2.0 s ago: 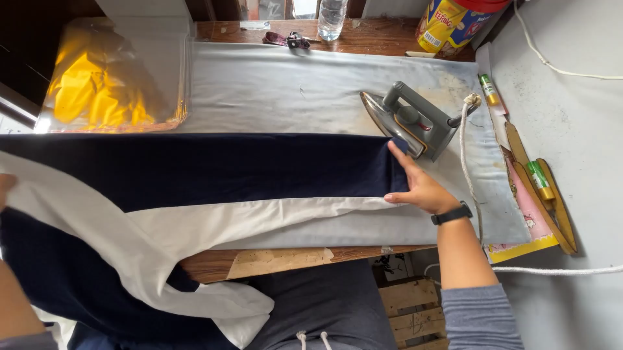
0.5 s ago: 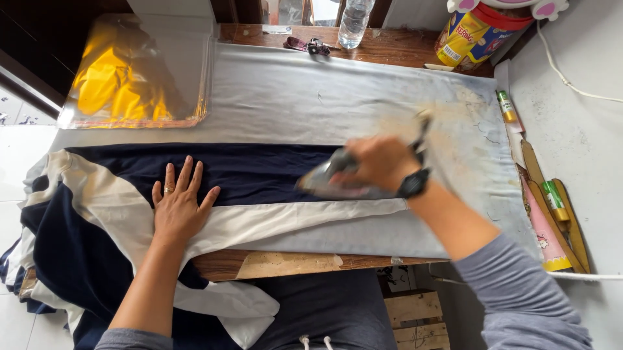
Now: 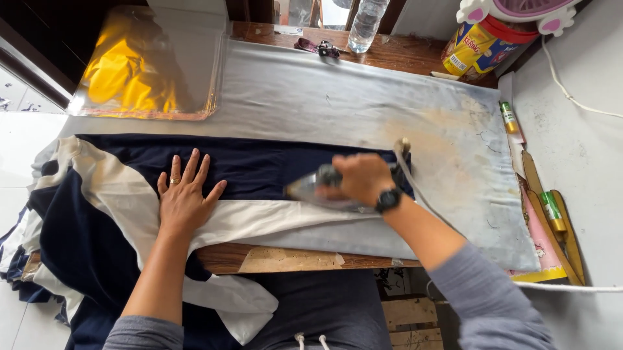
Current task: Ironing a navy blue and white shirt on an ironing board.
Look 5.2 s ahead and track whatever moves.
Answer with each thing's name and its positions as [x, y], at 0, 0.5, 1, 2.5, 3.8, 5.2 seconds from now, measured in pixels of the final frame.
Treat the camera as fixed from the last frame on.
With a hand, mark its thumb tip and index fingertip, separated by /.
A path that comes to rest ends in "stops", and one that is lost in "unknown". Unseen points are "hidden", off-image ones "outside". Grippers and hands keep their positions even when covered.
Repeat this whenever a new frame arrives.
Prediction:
grey electric iron: [343, 188] [400, 184] [388, 172] [268, 183] [330, 183] [334, 161]
left hand: [225, 183]/[207, 157] [226, 183]/[209, 157] [222, 187]/[207, 159] [196, 178]/[194, 161] [200, 179]/[195, 162] [221, 208]/[217, 187]
right hand: [318, 199]/[343, 174] [372, 180]/[401, 170] [365, 168]/[393, 155] [239, 170]/[267, 164] [302, 178]/[330, 167] [306, 158]/[334, 141]

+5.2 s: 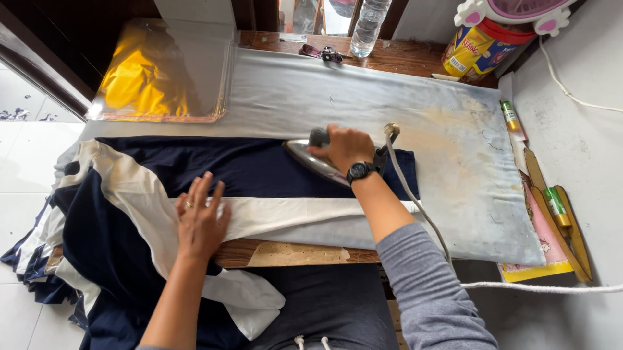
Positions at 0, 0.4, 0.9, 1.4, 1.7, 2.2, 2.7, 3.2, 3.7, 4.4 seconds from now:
grey electric iron: [334, 158] [330, 195] [284, 206] [250, 198] [253, 195] [328, 182] [378, 188] [386, 162] [292, 177] [230, 169]
left hand: [226, 205]/[222, 185] [235, 240]/[241, 233] [183, 248]/[188, 245] [187, 246]/[187, 253] [188, 247]/[192, 252] [218, 200]/[221, 186] [280, 191]/[270, 167] [262, 188]/[256, 164] [136, 151]/[112, 138] [118, 131]/[101, 128]
right hand: [307, 156]/[334, 140] [306, 207]/[326, 184] [261, 221]/[277, 195] [219, 206]/[246, 188] [220, 203]/[247, 185] [308, 189]/[328, 168] [359, 198]/[379, 173] [361, 154]/[387, 143] [265, 177]/[292, 159] [199, 172]/[220, 155]

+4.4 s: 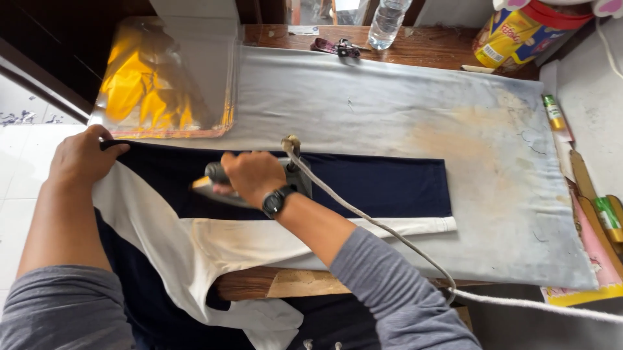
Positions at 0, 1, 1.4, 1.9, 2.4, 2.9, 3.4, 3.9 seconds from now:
grey electric iron: [248, 185] [304, 178] [423, 177] [366, 166] [363, 196] [409, 196] [421, 209] [376, 196]
left hand: [126, 146]/[108, 142] [200, 152]/[198, 146] [281, 180]/[272, 156] [281, 178]/[269, 155] [261, 176]/[256, 154] [263, 177]/[256, 155] [263, 178]/[257, 156] [234, 177]/[224, 159]
right hand: [214, 190]/[236, 170] [274, 175]/[300, 161] [396, 173]/[425, 155] [342, 168]/[366, 147] [343, 211]/[358, 179] [384, 201]/[409, 175] [400, 220]/[424, 193] [353, 204]/[377, 178]

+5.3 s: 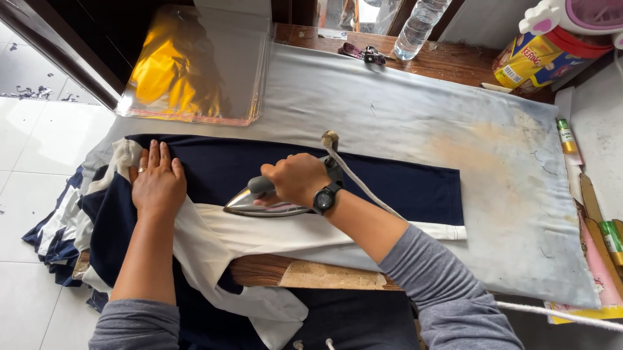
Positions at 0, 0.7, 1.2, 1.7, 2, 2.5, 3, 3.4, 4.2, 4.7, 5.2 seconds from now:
grey electric iron: [280, 192] [244, 147] [302, 226] [394, 176] [420, 189] [482, 214] [406, 188] [419, 174] [403, 226] [399, 196] [414, 196]
left hand: [177, 161]/[163, 145] [162, 152]/[150, 139] [164, 153]/[147, 140] [293, 170]/[285, 146] [315, 182]/[304, 156] [315, 183]/[303, 158] [313, 182]/[302, 159] [312, 180]/[301, 157] [311, 182]/[301, 158] [307, 180]/[299, 157] [272, 180]/[263, 158]
right hand: [258, 206]/[276, 179] [209, 139]/[230, 129] [278, 240]/[296, 211] [370, 156]/[398, 154] [399, 166]/[429, 169] [466, 185]/[497, 197] [381, 182]/[410, 170] [391, 162]/[422, 154] [383, 238]/[401, 210] [376, 202]/[398, 178] [388, 194]/[418, 177]

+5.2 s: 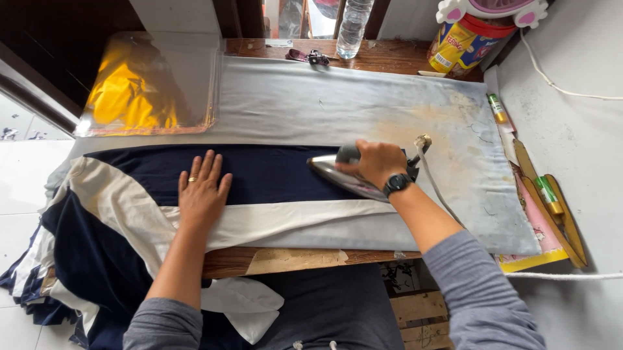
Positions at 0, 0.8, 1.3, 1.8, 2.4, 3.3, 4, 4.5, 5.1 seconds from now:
grey electric iron: [360, 172] [295, 156] [313, 184] [333, 186] [409, 161] [403, 169] [327, 146] [368, 150] [360, 164]
left hand: [229, 175]/[219, 157] [180, 171]/[167, 155] [180, 173]/[167, 157] [181, 173]/[166, 157] [310, 176]/[306, 153] [318, 176]/[309, 154] [290, 161]/[263, 140] [280, 161]/[253, 142] [275, 161]/[245, 144]
right hand: [337, 173]/[363, 154] [270, 159]/[293, 141] [298, 186]/[313, 168] [314, 195]/[335, 170] [391, 138]/[418, 143] [383, 160]/[408, 154] [305, 146]/[326, 130] [344, 146]/[369, 133] [344, 172]/[363, 148]

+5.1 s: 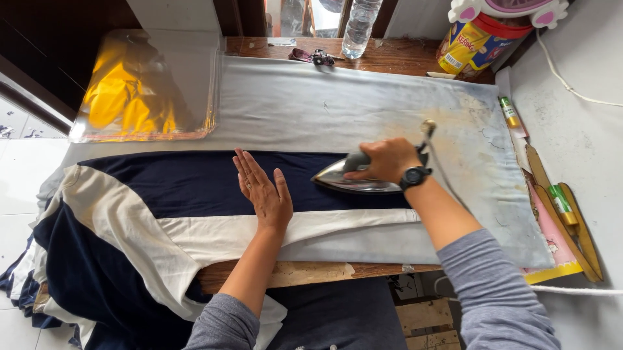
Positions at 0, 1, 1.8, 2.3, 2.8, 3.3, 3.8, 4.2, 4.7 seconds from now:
grey electric iron: [366, 173] [386, 174] [282, 158] [243, 198] [251, 174] [409, 171] [393, 200] [361, 166] [340, 167]
left hand: [277, 171]/[246, 153] [250, 172]/[215, 161] [160, 187]/[131, 178] [148, 190]/[121, 179] [175, 184]/[159, 176] [228, 179]/[211, 158] [282, 179]/[270, 158] stops
right hand: [349, 181]/[369, 157] [362, 171]/[390, 154] [257, 157]/[281, 141] [215, 208]/[238, 181] [226, 157]/[251, 153] [394, 144]/[419, 148] [371, 201]/[398, 183] [332, 159]/[361, 146] [313, 165]/[342, 150]

